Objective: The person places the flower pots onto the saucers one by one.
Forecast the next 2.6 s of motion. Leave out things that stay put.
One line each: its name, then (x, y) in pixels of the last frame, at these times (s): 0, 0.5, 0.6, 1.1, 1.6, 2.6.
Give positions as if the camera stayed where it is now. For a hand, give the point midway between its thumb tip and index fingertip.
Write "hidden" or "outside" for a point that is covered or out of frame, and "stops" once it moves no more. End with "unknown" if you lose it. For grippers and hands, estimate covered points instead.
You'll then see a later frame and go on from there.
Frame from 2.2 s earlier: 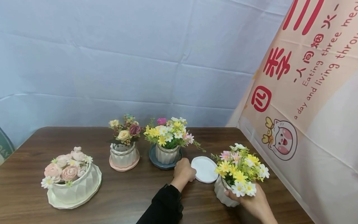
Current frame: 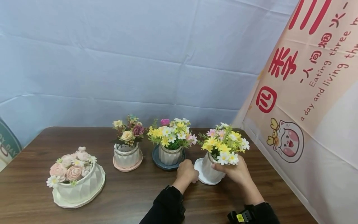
left hand: (199, 175) (200, 175) (199, 175) (200, 174) (202, 172) (205, 170)
right hand: (222, 158) (217, 160) (216, 161) (215, 161) (215, 161) (217, 158)

